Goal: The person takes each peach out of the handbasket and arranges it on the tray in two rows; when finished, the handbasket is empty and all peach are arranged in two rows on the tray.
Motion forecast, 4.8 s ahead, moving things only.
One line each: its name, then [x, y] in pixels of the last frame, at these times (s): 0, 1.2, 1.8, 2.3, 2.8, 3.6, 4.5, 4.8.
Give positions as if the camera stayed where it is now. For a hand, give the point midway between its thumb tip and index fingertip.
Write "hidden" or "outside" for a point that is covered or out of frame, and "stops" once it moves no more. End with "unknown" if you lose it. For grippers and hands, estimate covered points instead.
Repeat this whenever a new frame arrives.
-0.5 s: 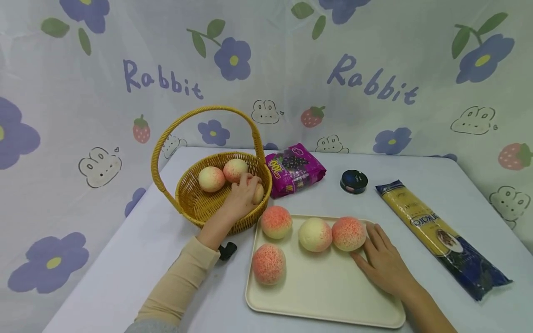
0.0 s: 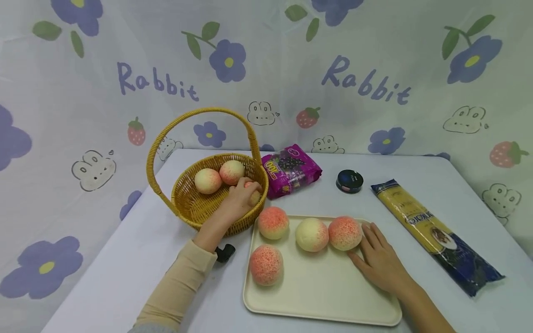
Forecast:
pink and cream peach: [248, 193] [246, 179] [270, 202] [284, 224] [297, 251] [301, 262] stops
left hand: [253, 196] [249, 183] [277, 207] [290, 232] [304, 261] [307, 275] [304, 256] [296, 241]

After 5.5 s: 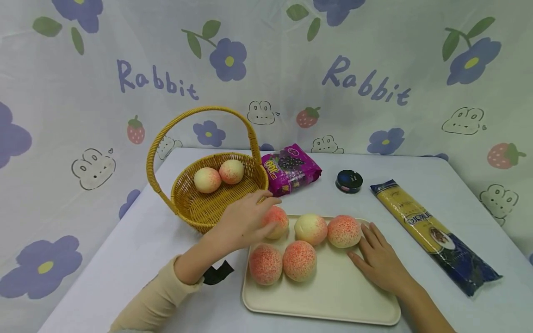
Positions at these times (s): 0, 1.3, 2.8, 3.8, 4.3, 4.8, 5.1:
pink and cream peach: [232, 172] [232, 172] [236, 171] [241, 173] [244, 166] [251, 163] [259, 166]
left hand: [274, 214] [235, 158] [230, 164] [240, 170] [243, 165] [251, 164] [260, 167]

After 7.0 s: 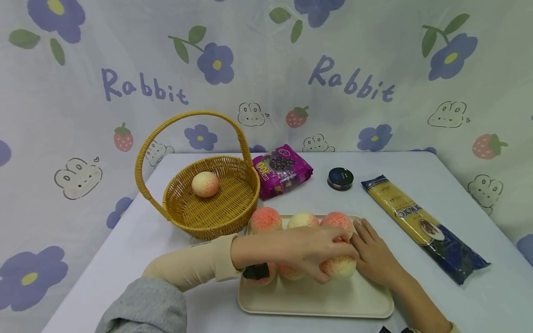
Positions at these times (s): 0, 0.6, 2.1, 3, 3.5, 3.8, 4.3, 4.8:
pink and cream peach: [338, 261] [337, 270] [339, 269] [329, 267] stops
left hand: [339, 272] [341, 283] [341, 283] [319, 246] [290, 206] [270, 189] [238, 165] [217, 164]

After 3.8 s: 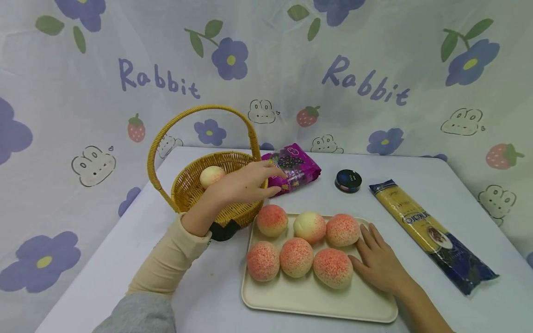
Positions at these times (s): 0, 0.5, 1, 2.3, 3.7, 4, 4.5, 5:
pink and cream peach: [213, 179] [213, 179] [213, 179] [215, 180] [220, 182] [224, 173] [233, 163] [250, 161]
left hand: [279, 187] [247, 162] [226, 160] [218, 182] [223, 179] [226, 171] [235, 164] [251, 163]

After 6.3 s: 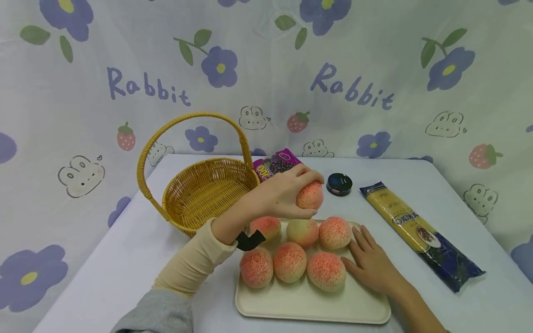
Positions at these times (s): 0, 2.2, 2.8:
pink and cream peach: [308, 195] hidden [369, 274]
right hand: [341, 249] [361, 242] [365, 237]

